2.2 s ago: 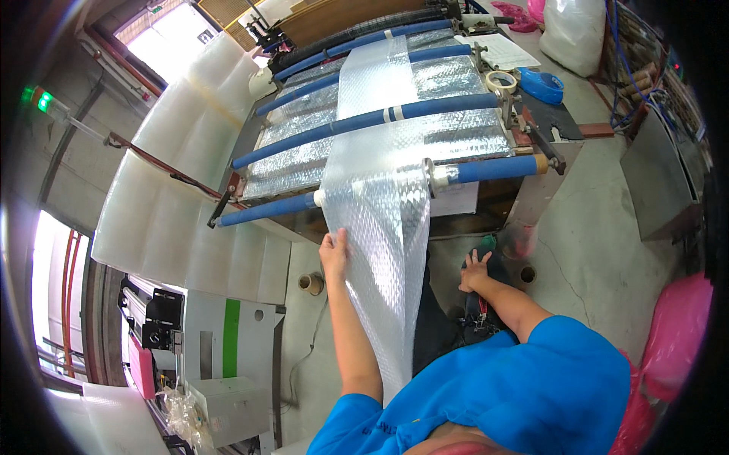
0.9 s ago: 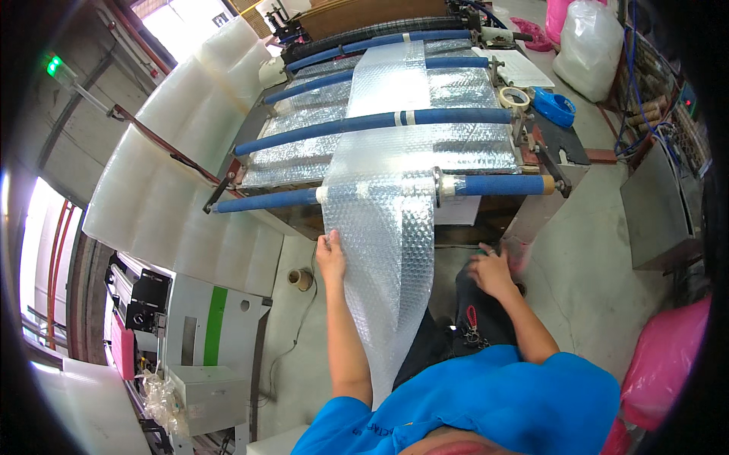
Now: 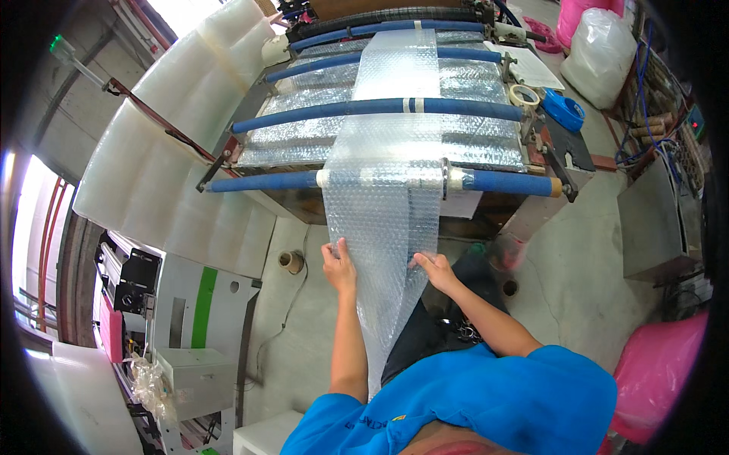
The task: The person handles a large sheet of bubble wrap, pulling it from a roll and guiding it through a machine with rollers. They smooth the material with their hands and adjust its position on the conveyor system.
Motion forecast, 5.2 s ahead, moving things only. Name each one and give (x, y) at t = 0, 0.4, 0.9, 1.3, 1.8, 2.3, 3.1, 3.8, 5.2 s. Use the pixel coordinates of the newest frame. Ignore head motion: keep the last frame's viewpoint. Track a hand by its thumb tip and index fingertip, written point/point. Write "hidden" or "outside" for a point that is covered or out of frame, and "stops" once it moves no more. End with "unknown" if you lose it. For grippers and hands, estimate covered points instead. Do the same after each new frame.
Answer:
left hand: (342, 240)/(335, 248) (341, 229)/(339, 236) (350, 224)/(336, 232) (321, 242)/(325, 252) (338, 237)/(341, 243) (337, 236)/(341, 242) (340, 234)/(344, 243) (338, 206)/(335, 223) (342, 234)/(339, 245)
right hand: (417, 258)/(414, 266) (419, 249)/(416, 257) (413, 252)/(412, 255) (414, 272)/(416, 289) (450, 282)/(457, 270) (451, 258)/(456, 259) (463, 251)/(467, 257) (478, 254)/(475, 248) (466, 252)/(468, 246)

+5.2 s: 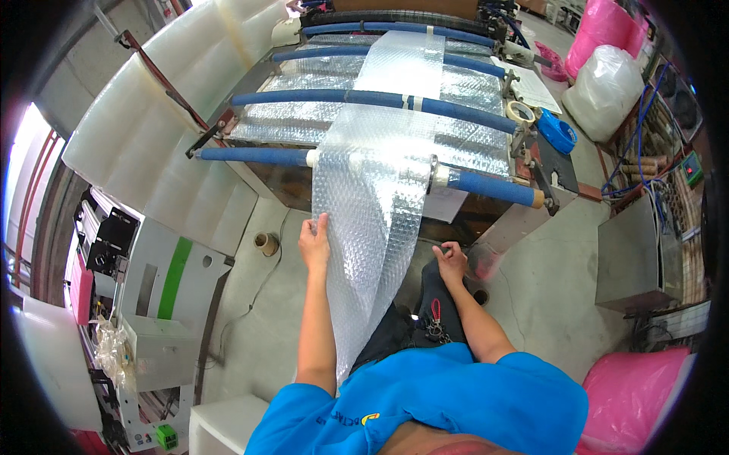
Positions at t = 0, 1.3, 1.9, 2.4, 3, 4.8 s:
long clear bubble wrap sheet: (369, 205) (369, 200) (363, 202) (370, 202) (369, 185) (362, 192)
left hand: (325, 215)/(319, 226) (325, 191)/(316, 197) (317, 216)/(304, 217) (325, 212)/(316, 216) (327, 214)/(319, 216) (338, 159)/(305, 163)
right hand: (442, 253)/(445, 248) (405, 220)/(397, 226) (392, 246)/(387, 255) (400, 232)/(396, 243) (398, 232)/(397, 240) (397, 205)/(396, 211)

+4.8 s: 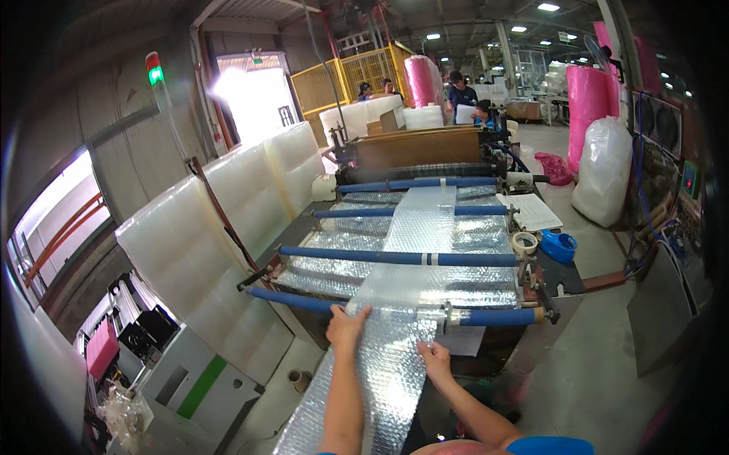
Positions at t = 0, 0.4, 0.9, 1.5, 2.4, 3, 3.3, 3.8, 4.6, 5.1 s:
long clear bubble wrap sheet: (390, 338) (356, 395) outside outside (392, 350) (370, 388) outside outside (395, 341) (398, 337)
left hand: (370, 312)/(342, 315) (151, 350)/(136, 343) unknown
right hand: (420, 347)/(420, 352) (430, 343)/(426, 339) (435, 309)/(436, 304) (444, 288)/(455, 286) (426, 338)/(424, 345) (421, 342)/(419, 344) (430, 316)/(433, 314) (448, 288)/(451, 284) (420, 358)/(420, 367) (420, 371)/(418, 380)

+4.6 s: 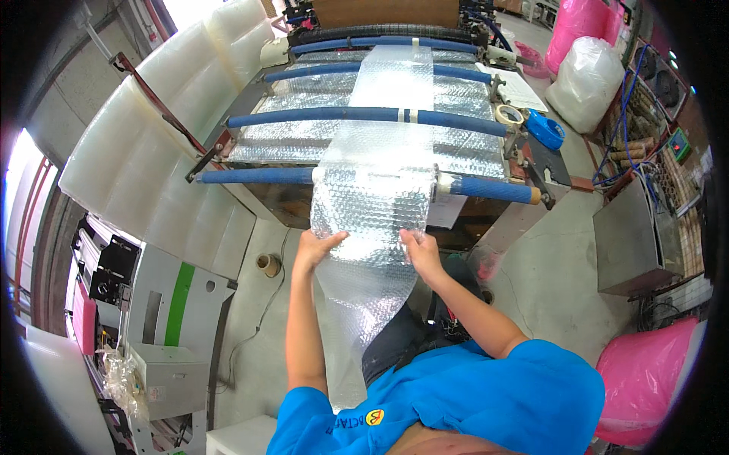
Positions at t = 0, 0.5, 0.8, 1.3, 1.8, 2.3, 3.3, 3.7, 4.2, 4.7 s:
left hand: (345, 233)/(336, 229) (354, 240)/(337, 234) (352, 214)/(329, 213) (350, 223)/(330, 216) (322, 261)/(307, 263) (315, 258)/(312, 269) (326, 255)/(322, 264) (328, 236)/(322, 243) (344, 249)/(332, 257) (311, 264)/(303, 272)
right hand: (403, 230)/(401, 241) (401, 245)/(399, 255) (404, 216)/(401, 226) (398, 228)/(394, 229) (401, 265)/(392, 277) (410, 273)/(404, 290) (407, 263)/(406, 275) (410, 243)/(408, 254) (391, 255)/(389, 256) (399, 280)/(393, 297)

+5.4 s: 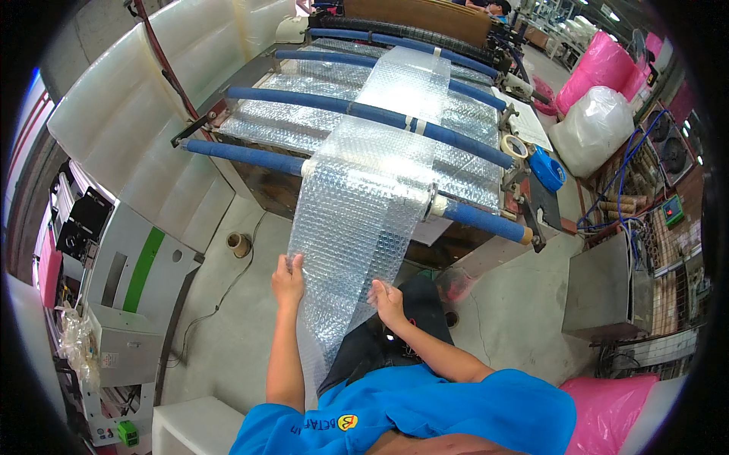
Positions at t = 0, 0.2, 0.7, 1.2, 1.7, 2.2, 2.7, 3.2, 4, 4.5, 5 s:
left hand: (300, 256)/(292, 264) (301, 256)/(293, 264) (301, 257)/(293, 264) (303, 254)/(295, 260) (330, 230)/(309, 221) (268, 285)/(265, 295) (278, 285)/(281, 297) (298, 272)/(298, 280) (297, 275)/(297, 283) (309, 226)/(308, 231) (314, 235)/(297, 236)
right hand: (376, 281)/(370, 293) (377, 281)/(371, 293) (377, 281)/(371, 293) (377, 278)/(372, 288) (380, 243)/(379, 245) (368, 306)/(361, 320) (374, 302)/(369, 316) (376, 282)/(372, 287) (376, 285)/(372, 292) (393, 238)/(386, 246) (381, 261)/(377, 270)

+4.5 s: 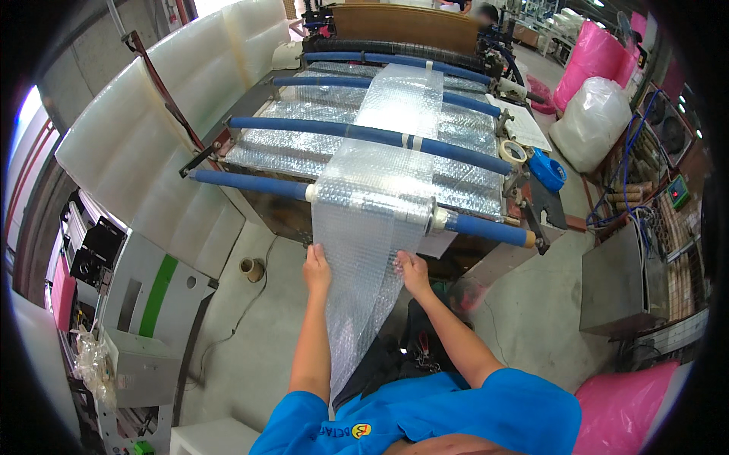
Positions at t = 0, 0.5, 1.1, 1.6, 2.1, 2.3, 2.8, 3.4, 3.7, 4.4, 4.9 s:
long clear bubble wrap sheet: (369, 222) (370, 216) (368, 224) (373, 216) (374, 203) (373, 201) (370, 197) (368, 203) (371, 192) (387, 168) (397, 149)
left hand: (318, 247)/(318, 252) (323, 255)/(307, 257) (297, 259)/(299, 272) (322, 259)/(310, 270) (328, 255)/(315, 264) (327, 255)/(314, 265) (324, 241)/(313, 242) (319, 219)/(307, 222) (312, 222)/(307, 224) (303, 204)/(297, 212) (375, 134)/(368, 140)
right hand: (400, 254)/(395, 262) (390, 277)/(386, 286) (392, 288)/(387, 301) (395, 285)/(391, 297) (395, 277)/(393, 285) (394, 278)/(393, 286) (398, 262)/(396, 274) (402, 248)/(398, 256) (412, 258)/(417, 270) (425, 140)/(427, 144) (423, 145)/(425, 151)

